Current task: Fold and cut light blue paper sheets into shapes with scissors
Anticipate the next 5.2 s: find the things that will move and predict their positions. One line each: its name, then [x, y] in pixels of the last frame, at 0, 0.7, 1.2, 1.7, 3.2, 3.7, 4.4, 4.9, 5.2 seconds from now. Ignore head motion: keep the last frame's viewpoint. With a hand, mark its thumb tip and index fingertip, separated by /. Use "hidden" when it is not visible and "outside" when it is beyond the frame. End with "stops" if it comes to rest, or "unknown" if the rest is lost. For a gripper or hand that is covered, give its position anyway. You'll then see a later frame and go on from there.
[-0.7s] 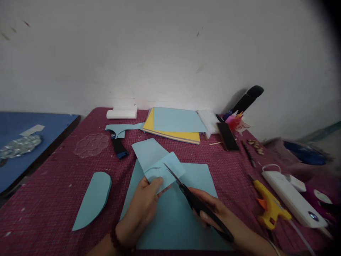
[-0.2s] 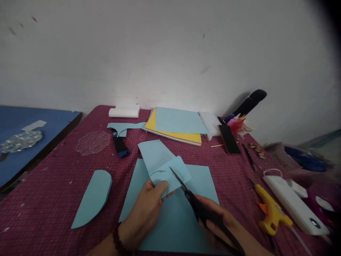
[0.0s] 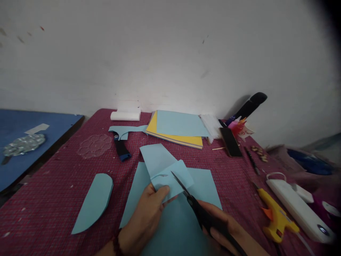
black-handled scissors: [198, 210] [202, 216] [202, 217] [204, 219] [208, 222] [212, 225] [212, 227] [215, 229] [216, 228]
light blue paper strip: [161, 158] [169, 162] [171, 163] [175, 166] [180, 171] [182, 172] [182, 175] [183, 177] [185, 176]
small light blue paper cutout: [165, 183] [170, 192] [171, 195] [173, 196] [178, 204] [180, 207] [184, 216] stops
left hand: [173, 185]/[173, 179] [177, 194]/[176, 199] [178, 198]/[179, 198] [178, 202]/[179, 202] [183, 210]/[188, 210] [183, 213]/[189, 212] [186, 223]/[193, 227] [187, 221]/[193, 222] [187, 226]/[194, 227]
right hand: [208, 231]/[191, 203] [216, 243]/[192, 205] [214, 237]/[194, 208] [228, 251]/[198, 212] [220, 249]/[200, 216] [222, 253]/[205, 219] outside/[202, 219] outside/[203, 220] outside/[206, 219]

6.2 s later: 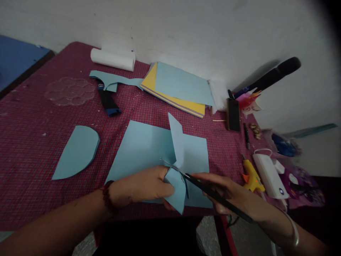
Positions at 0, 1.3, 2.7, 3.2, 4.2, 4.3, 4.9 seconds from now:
black-handled scissors: [202, 187] [211, 174] [199, 188] [199, 188] [200, 186] [200, 186] [214, 144]
small light blue paper cutout: [176, 189] [175, 178] [174, 189] [177, 189] [175, 187] [175, 187] [170, 166]
left hand: [172, 196]/[179, 205] [171, 183]/[177, 187] [167, 188]/[173, 195] [176, 186]/[174, 193] [172, 187]/[171, 194] [171, 188]/[171, 195] [178, 172]/[173, 175]
right hand: [211, 212]/[190, 178] [217, 199]/[202, 166] [211, 206]/[195, 178] [209, 204]/[193, 180] [205, 200]/[192, 180] [205, 200]/[192, 180] [219, 151]/[215, 141]

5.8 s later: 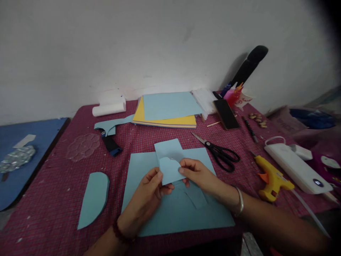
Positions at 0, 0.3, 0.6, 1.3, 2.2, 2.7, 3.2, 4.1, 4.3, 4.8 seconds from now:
light blue paper strip: [170, 151] [170, 151] [170, 151] [170, 151] [175, 153] [173, 156] [175, 164] [175, 159] [179, 158] [173, 160]
small light blue paper cutout: [170, 171] [171, 172] [172, 176] [181, 155] [191, 146] hidden hidden hidden hidden hidden
small light blue paper cutout: hidden hidden [167, 175] [143, 162] [138, 162] stops
left hand: [166, 172]/[169, 172] [165, 173]/[170, 172] [170, 172]/[171, 177] [139, 161]/[135, 150] [168, 167]/[162, 174] [169, 168]/[164, 170] [169, 174]/[171, 158] [139, 152]/[144, 142] [149, 173]/[152, 170] [169, 198]/[174, 181]
right hand: [177, 170]/[182, 174] [178, 170]/[181, 174] [178, 170]/[180, 175] [189, 153]/[191, 154] [200, 145]/[198, 139] [187, 162]/[183, 153] [190, 163]/[185, 152] [185, 164]/[191, 168] [187, 159]/[190, 162] [183, 157]/[187, 161]

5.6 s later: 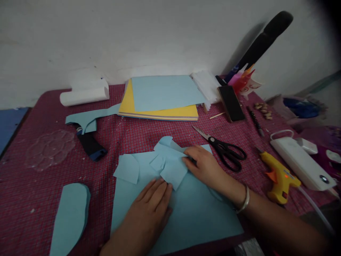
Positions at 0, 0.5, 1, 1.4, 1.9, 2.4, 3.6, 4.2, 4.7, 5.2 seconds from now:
light blue paper strip: [173, 163] [171, 161] [171, 159] [171, 159] [171, 159] [174, 158] [162, 168] [161, 163] [159, 161] [159, 161]
small light blue paper cutout: hidden hidden hidden hidden hidden hidden [201, 164] [207, 173] [199, 177] [179, 168]
left hand: [167, 203]/[174, 188] [166, 203]/[176, 187] [165, 203]/[176, 187] [168, 202]/[175, 186] [167, 202]/[176, 186] [165, 201]/[175, 186] [173, 202]/[177, 193] [176, 185]/[182, 182] [179, 183]/[179, 183] [179, 178]/[173, 176]
right hand: [184, 158]/[184, 161] [183, 157]/[183, 160] [182, 156]/[183, 161] [182, 157]/[183, 161] [182, 156]/[182, 160] [192, 148]/[189, 146] [203, 170]/[200, 164] [200, 172]/[201, 169] [194, 171]/[193, 166] [183, 174]/[186, 170]

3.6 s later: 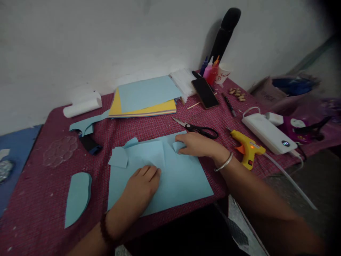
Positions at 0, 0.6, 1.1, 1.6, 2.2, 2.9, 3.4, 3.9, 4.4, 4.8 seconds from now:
light blue paper strip: [148, 154] [146, 150] [144, 148] [144, 148] [144, 148] [144, 148] [144, 148] [144, 148] [149, 151] [147, 151]
small light blue paper cutout: [178, 146] [177, 150] [172, 154] [157, 150] [154, 162] [155, 163] [158, 160] [157, 156] [176, 159] hidden
left hand: [156, 178]/[161, 172] [157, 164]/[163, 163] [157, 161]/[159, 162] [156, 156]/[153, 157] [151, 148]/[149, 156] [143, 162]/[147, 162] [151, 171]/[154, 167] [149, 170]/[150, 154] [148, 171]/[153, 169] [146, 170]/[146, 175]
right hand: [180, 151]/[178, 147] [171, 149]/[173, 148] [167, 149]/[168, 147] [159, 153]/[163, 151] [157, 157]/[157, 157] [160, 156]/[155, 155] [158, 156]/[154, 154] [161, 150]/[157, 149] [172, 147]/[171, 149] [162, 165]/[163, 163]

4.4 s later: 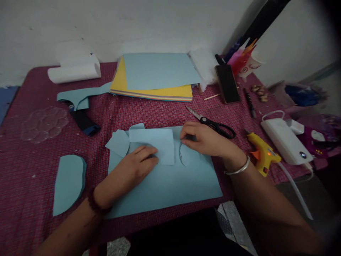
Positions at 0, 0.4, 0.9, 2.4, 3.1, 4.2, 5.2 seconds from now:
light blue paper strip: [157, 142] [154, 141] [152, 141] [150, 137] stops
small light blue paper cutout: [188, 155] hidden hidden [185, 143] [185, 143] [163, 155] [163, 156]
left hand: [154, 163]/[159, 162] [152, 163]/[151, 167] [152, 167]/[151, 171] [172, 192]/[164, 168] [169, 186]/[172, 166] [152, 155]/[152, 154] [151, 155]/[147, 161]
right hand: [185, 140]/[183, 143] [172, 160]/[173, 157] [169, 159]/[169, 158] [172, 171]/[163, 165] [183, 137]/[178, 129] [163, 149]/[162, 150] [163, 160]/[163, 152]

